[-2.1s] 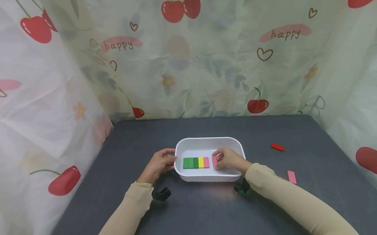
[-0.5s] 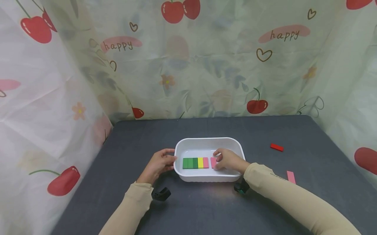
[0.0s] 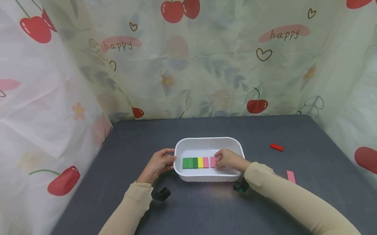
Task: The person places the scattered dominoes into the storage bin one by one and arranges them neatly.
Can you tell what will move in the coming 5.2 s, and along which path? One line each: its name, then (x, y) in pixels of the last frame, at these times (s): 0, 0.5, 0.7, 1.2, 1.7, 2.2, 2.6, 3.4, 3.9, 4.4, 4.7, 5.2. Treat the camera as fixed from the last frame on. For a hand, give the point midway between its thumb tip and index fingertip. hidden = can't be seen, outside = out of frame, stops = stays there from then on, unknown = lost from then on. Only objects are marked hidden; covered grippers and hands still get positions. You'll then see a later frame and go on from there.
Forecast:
pink domino: (291, 177) (291, 177) (291, 177) (291, 177) (291, 177) (291, 177) (291, 177) (290, 178) (290, 178) (290, 177) (280, 170) (254, 151)
right hand: (214, 160) (212, 160) (211, 160) (211, 160) (212, 158) (242, 138) (278, 145) (286, 170) (287, 174) (284, 175) (276, 168) (250, 152)

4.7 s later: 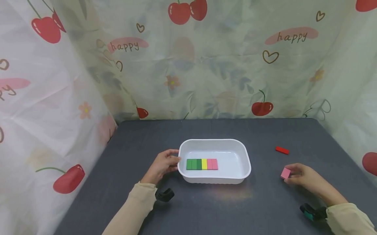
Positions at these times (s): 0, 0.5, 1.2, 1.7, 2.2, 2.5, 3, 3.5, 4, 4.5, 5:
pink domino: (286, 174) (259, 154) (222, 156) (220, 161) (222, 163) stops
right hand: (281, 171) (255, 154) (221, 156) (219, 160) (221, 162) stops

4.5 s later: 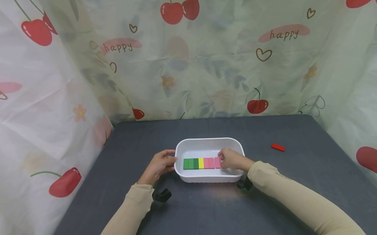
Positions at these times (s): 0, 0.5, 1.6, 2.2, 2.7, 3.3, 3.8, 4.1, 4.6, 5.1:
right hand: (219, 161) (217, 161) (217, 161) (239, 129) (264, 130) (273, 140) (271, 145) (272, 147) stops

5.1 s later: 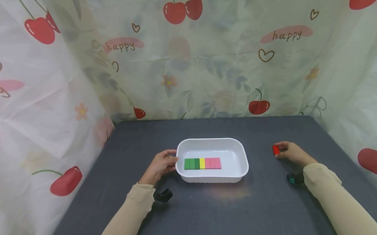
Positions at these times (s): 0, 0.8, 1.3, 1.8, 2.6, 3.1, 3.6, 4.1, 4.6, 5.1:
red domino: (276, 150) (275, 148) (255, 138) (232, 142) (224, 157) (224, 158) (225, 161) stops
right hand: (272, 150) (270, 147) (251, 138) (231, 142) (222, 156) (222, 158) (223, 160) stops

